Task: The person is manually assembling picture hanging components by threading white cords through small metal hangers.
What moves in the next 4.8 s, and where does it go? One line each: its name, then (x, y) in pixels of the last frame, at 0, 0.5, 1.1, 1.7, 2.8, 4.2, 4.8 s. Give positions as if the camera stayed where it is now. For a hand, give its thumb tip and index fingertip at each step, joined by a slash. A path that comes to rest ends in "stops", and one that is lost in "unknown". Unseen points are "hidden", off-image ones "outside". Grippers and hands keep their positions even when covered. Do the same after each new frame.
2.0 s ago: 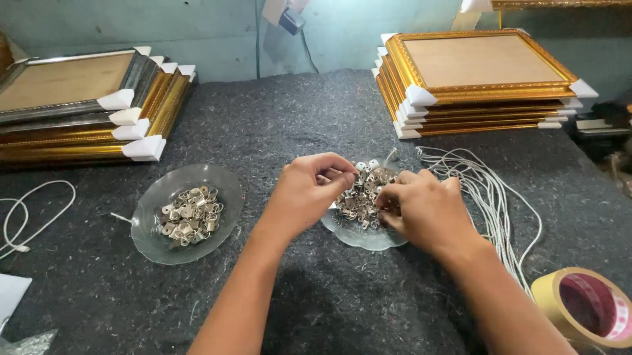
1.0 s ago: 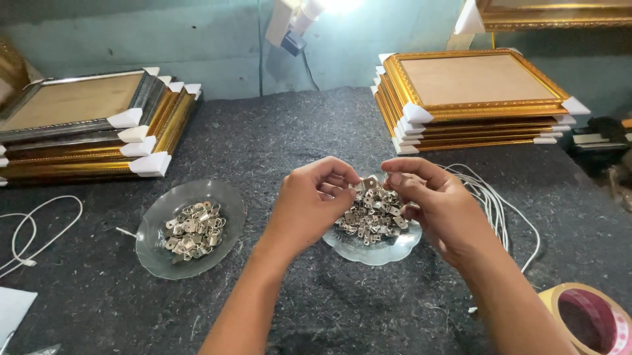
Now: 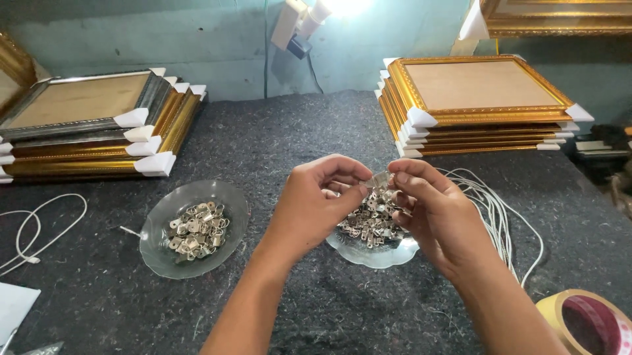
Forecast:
small metal hanger plate: (378, 180) (380, 183) (376, 176) (374, 164) (391, 179) (399, 179) (403, 174)
left hand: (367, 190)/(369, 175) (371, 190)/(374, 176) (367, 183)/(367, 161) (380, 179)/(365, 168) (383, 182)/(388, 175) (392, 184)/(396, 189) (399, 183)/(399, 183)
right hand: (397, 178)/(390, 169) (399, 182)/(388, 172) (385, 189)/(387, 175) (384, 189)/(387, 173) (388, 198)/(393, 170) (401, 194)/(398, 177) (415, 177)/(420, 185)

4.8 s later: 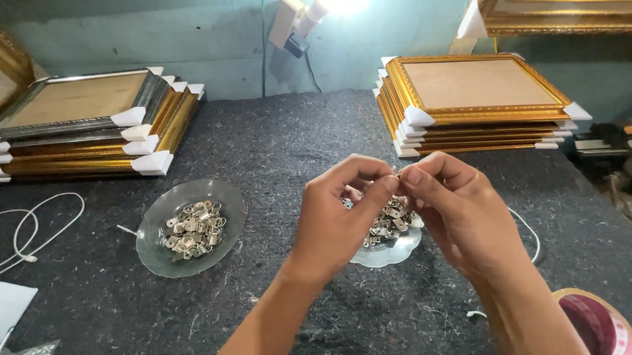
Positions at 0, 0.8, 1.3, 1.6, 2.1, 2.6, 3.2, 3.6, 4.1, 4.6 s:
small metal hanger plate: (398, 173) (392, 165) (395, 170) (404, 164) (390, 183) (397, 188) (397, 202) (403, 228) (397, 196) (399, 174)
small metal D-ring: hidden hidden hidden hidden hidden hidden (396, 214) (404, 245) (410, 186) (401, 180)
left hand: (394, 181)/(394, 182) (385, 174)/(385, 173) (392, 175)/(391, 170) (401, 178)/(399, 173) (387, 185)/(386, 171) (396, 194)/(400, 169) (396, 208)/(393, 187) (401, 232)/(396, 214) (398, 201)/(384, 196) (392, 185)/(392, 183)
right hand: (410, 176)/(415, 184) (401, 171)/(397, 163) (402, 171)/(404, 164) (409, 168)/(413, 159) (391, 194)/(392, 172) (398, 195)/(405, 180) (394, 212)/(398, 193) (406, 238)/(403, 217) (413, 198)/(421, 170) (402, 189)/(412, 178)

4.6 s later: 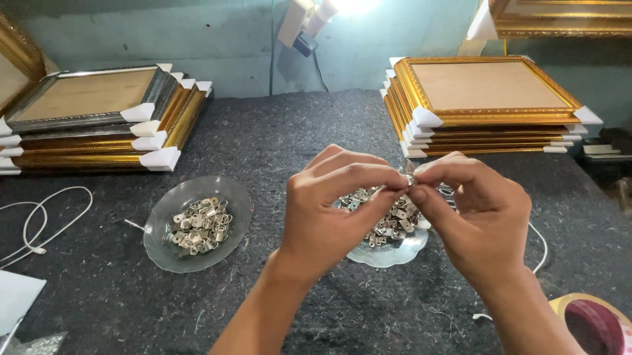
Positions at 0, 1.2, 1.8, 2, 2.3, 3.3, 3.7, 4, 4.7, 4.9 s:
small metal hanger plate: (410, 176) (406, 178) (399, 170) (397, 171) (397, 174) (393, 168) (391, 167) (384, 164) (378, 164) (382, 167)
small metal D-ring: (412, 181) hidden hidden hidden hidden hidden hidden hidden (401, 170) (400, 171)
left hand: (403, 185)/(404, 184) (411, 194)/(407, 190) (402, 187)/(385, 174) (402, 187)/(381, 170) (395, 188)/(376, 166) (372, 156)/(384, 162) (384, 169)/(393, 162) (377, 163)/(381, 164) (371, 165)/(382, 150) (378, 173)/(378, 154)
right hand: (412, 190)/(422, 179) (415, 177)/(420, 183) (403, 181)/(407, 173) (406, 178)/(404, 173) (406, 185)/(405, 177) (404, 175)/(397, 178) (405, 172)/(396, 174) (406, 170)/(392, 164) (413, 170)/(402, 159) (412, 171)/(397, 160)

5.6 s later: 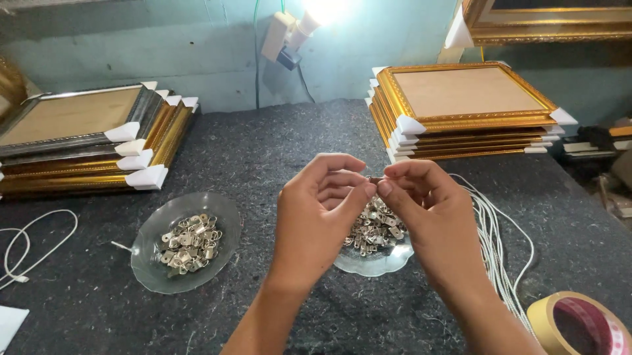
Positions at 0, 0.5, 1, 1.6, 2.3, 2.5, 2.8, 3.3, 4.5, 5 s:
small metal hanger plate: (374, 180) (376, 181) (379, 191) (380, 195) (159, 197) hidden hidden hidden (366, 202) (358, 199)
left hand: (374, 187)/(365, 172) (369, 185)/(375, 172) (373, 198)/(368, 197) (371, 200)/(372, 207) (147, 183)/(154, 193) (83, 166)/(106, 167) (130, 157)/(151, 162) (364, 212)/(364, 208) (353, 198)/(358, 191) (347, 196)/(352, 190)
right hand: (379, 185)/(385, 178) (385, 189)/(382, 190) (383, 200)/(399, 221) (384, 200)/(393, 229) (385, 185)/(392, 230) (391, 181)/(397, 227) (386, 214)/(407, 234) (389, 241)/(400, 236) (379, 245)/(374, 243) (378, 237)/(385, 237)

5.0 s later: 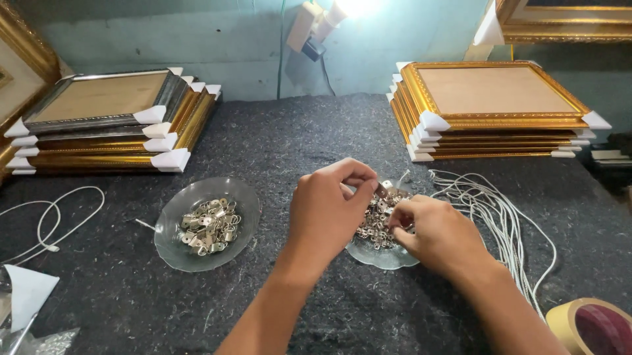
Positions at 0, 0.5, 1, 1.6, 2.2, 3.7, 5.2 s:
small metal hanger plate: (380, 190) (381, 193) (378, 189) (376, 183) (388, 184) (388, 177) (393, 175)
small metal D-ring: hidden hidden hidden (395, 196) (395, 183) (396, 179) hidden
left hand: (369, 187)/(374, 181) (370, 189)/(375, 184) (369, 188)/(372, 182) (362, 186)/(369, 181) (379, 185)/(376, 181) (393, 184)/(379, 175) (382, 183)/(389, 175)
right hand: (395, 232)/(402, 232) (390, 241)/(394, 244) (398, 233)/(402, 239) (398, 209)/(389, 193) (400, 189)/(396, 176) (397, 186)/(402, 176) (401, 175)/(403, 170)

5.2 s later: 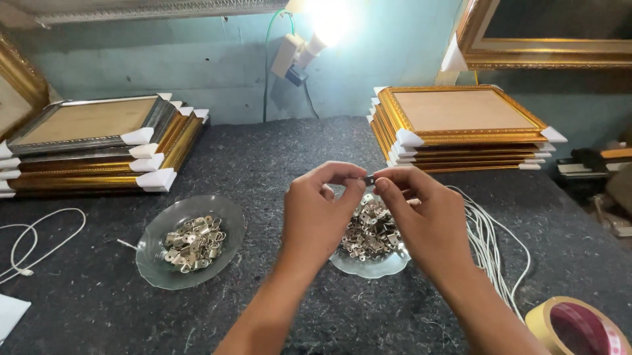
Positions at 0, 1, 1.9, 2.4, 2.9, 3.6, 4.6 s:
small metal hanger plate: (368, 180) (377, 194) (369, 184) (373, 183) (367, 185) (363, 187) hidden
left hand: (358, 188)/(364, 180) (368, 196)/(370, 201) (363, 187)/(358, 184) (368, 191)/(368, 187) (360, 188)/(357, 186) (358, 190)/(358, 187) (76, 152)/(91, 147)
right hand: (376, 180)/(379, 177) (384, 197)/(385, 202) (363, 200)/(368, 192) (379, 183)/(372, 188) (378, 185)/(363, 183) (379, 190)/(369, 179) (362, 219)/(367, 223)

